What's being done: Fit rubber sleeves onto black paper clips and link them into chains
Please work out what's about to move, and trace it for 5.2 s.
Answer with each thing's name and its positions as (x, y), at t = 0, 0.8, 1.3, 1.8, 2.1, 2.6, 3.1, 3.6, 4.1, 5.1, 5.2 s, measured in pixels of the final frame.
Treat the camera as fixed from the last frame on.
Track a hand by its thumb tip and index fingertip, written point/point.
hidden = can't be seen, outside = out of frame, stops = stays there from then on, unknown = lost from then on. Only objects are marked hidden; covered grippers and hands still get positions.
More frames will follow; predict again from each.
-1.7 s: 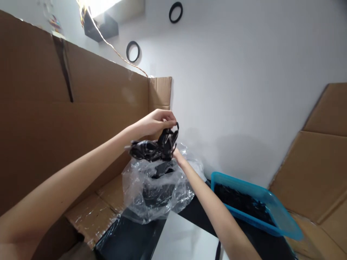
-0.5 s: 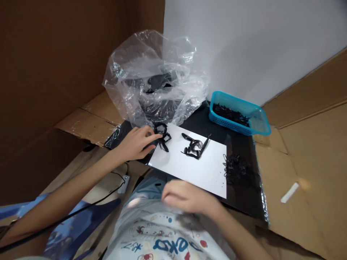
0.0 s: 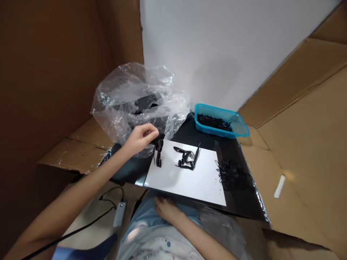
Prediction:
clear plastic bag of black sleeves: (140, 107) (140, 107) (137, 116) (135, 116) (134, 117) (135, 117) (136, 101) stops
bunch of black rubber sleeves: (185, 157) (185, 157) (185, 157) (185, 157) (185, 157) (185, 157) (185, 157) (185, 157) (185, 157) (173, 146) (174, 146)
small bunch of black rubber sleeves: (158, 150) (148, 99) (143, 98) (143, 97) (143, 96) (143, 94) outside (198, 133) (172, 157) hidden hidden
left hand: (158, 132)/(156, 137) (154, 100)/(152, 99) (145, 95)/(142, 94) unknown
right hand: (158, 207)/(155, 203) (180, 162)/(180, 168) (185, 156)/(182, 161) (187, 156)/(184, 161) (187, 157)/(184, 162) (189, 156)/(186, 160) (189, 157)/(185, 161) (197, 151)/(198, 159) (215, 151)/(215, 155) (216, 157)/(214, 158) (215, 156)/(213, 156)

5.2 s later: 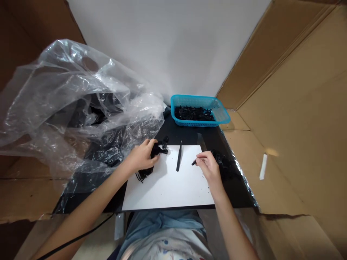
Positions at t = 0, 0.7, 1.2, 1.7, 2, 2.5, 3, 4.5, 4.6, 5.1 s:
bunch of black rubber sleeves: (153, 155) (165, 125) (160, 142) stops
black rubber sleeve with paper clip: (194, 162) (201, 163) (172, 181) (164, 193) (166, 193) (165, 190) (163, 188) (164, 194) (165, 194) (172, 186)
left hand: (158, 153)/(156, 142) (177, 140)/(173, 129) (170, 183)/(170, 181) (159, 192)/(160, 194) (162, 192)/(162, 195) (163, 188)/(165, 190) (161, 187)/(164, 190) (171, 197)/(167, 196) (171, 199)/(167, 197) (168, 197)/(169, 192)
right hand: (198, 158)/(197, 157) (204, 158)/(204, 159) (178, 180)/(176, 182) (170, 193)/(166, 198) (171, 193)/(171, 204) (171, 190)/(169, 200) (169, 187)/(171, 196) (174, 192)/(169, 199) (175, 192)/(169, 198) (179, 183)/(175, 188)

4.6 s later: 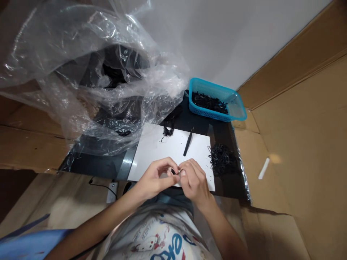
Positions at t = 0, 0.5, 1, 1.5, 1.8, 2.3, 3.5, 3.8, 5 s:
black rubber sleeve with paper clip: (175, 172) (181, 166) (175, 171) (170, 183) (167, 181) (168, 177) (187, 164) (192, 161) (181, 163)
left hand: (182, 177)/(176, 175) (177, 175)/(177, 170) (175, 174)/(173, 177) (171, 186)/(168, 188) (167, 184)/(166, 188) (171, 181)/(164, 188) (178, 176)/(174, 184) (189, 166)/(192, 163) (180, 162)/(181, 164)
right hand: (184, 171)/(178, 176) (188, 164)/(183, 169) (180, 169)/(179, 175) (170, 183)/(174, 187) (171, 179)/(173, 186) (173, 178)/(174, 184) (212, 158)/(207, 166) (192, 169)/(190, 179) (190, 163)/(189, 172)

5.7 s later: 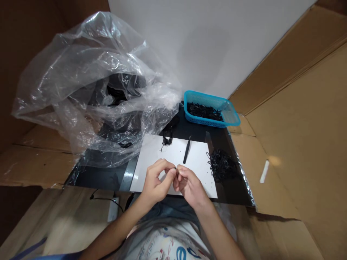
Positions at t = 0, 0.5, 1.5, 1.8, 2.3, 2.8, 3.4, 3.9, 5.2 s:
black tweezers: (187, 150) (187, 150) (187, 150) (187, 150) (187, 150) (187, 150) (198, 150) (209, 176) (194, 198)
black rubber sleeve with paper clip: (177, 170) (152, 147) (179, 175) (180, 173) (179, 180) (180, 188) (161, 181) (159, 194) (167, 183)
left hand: (176, 169)/(176, 178) (154, 145)/(155, 146) (177, 171)/(181, 172) (178, 175)/(180, 171) (178, 186)/(179, 183) (175, 186)/(179, 185) (158, 179)/(159, 181) (157, 193)/(154, 191) (163, 185)/(166, 183)
right hand: (180, 172)/(181, 181) (194, 172)/(192, 181) (186, 179)/(184, 183) (179, 177)/(183, 185) (181, 183)/(183, 194) (185, 186)/(184, 196) (195, 148)/(191, 148) (213, 179)/(208, 177) (182, 193)/(181, 191)

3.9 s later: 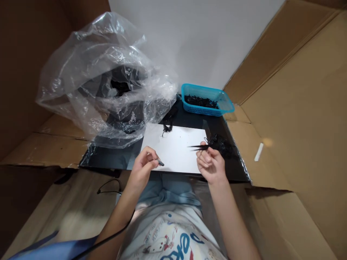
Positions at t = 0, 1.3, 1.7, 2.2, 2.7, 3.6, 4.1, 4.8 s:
black tweezers: (203, 147) (187, 163) (185, 163) (185, 159) (186, 155) (184, 161) (186, 157) (185, 162)
black rubber sleeve with paper clip: (160, 162) (168, 162) stops
left hand: (159, 161)/(156, 161) (164, 164)/(167, 163) stops
right hand: (206, 149)/(202, 148) (181, 168)/(180, 164) (180, 168)/(178, 165) (180, 165)/(178, 162) (180, 161)/(182, 159) (180, 168)/(178, 161) (181, 162)/(181, 160) (180, 168)/(178, 163)

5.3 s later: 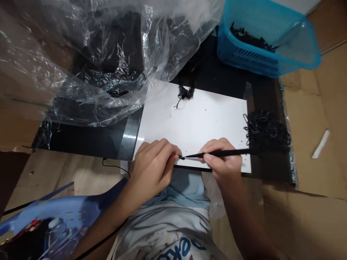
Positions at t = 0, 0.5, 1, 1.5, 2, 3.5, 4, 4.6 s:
black tweezers: (223, 153) (244, 155) (249, 177) (296, 253) (282, 242) (227, 143) (235, 149) (235, 149)
black rubber sleeve with paper clip: (181, 157) (182, 166) (179, 159) (186, 179) (189, 179) (185, 175) (189, 178) (186, 186)
left hand: (176, 156)/(178, 158) (175, 164)/(176, 166) (174, 160)/(176, 159) (180, 178)/(185, 182) (180, 179)/(186, 182) (177, 175)/(179, 180) (186, 178)/(188, 178) (193, 196)/(182, 201)
right hand: (206, 155)/(207, 153) (238, 154)/(238, 156) (226, 166)/(233, 162) (243, 221)/(253, 218) (238, 213)/(243, 209) (237, 143)/(226, 135) (192, 180)/(198, 191) (195, 186)/(194, 194)

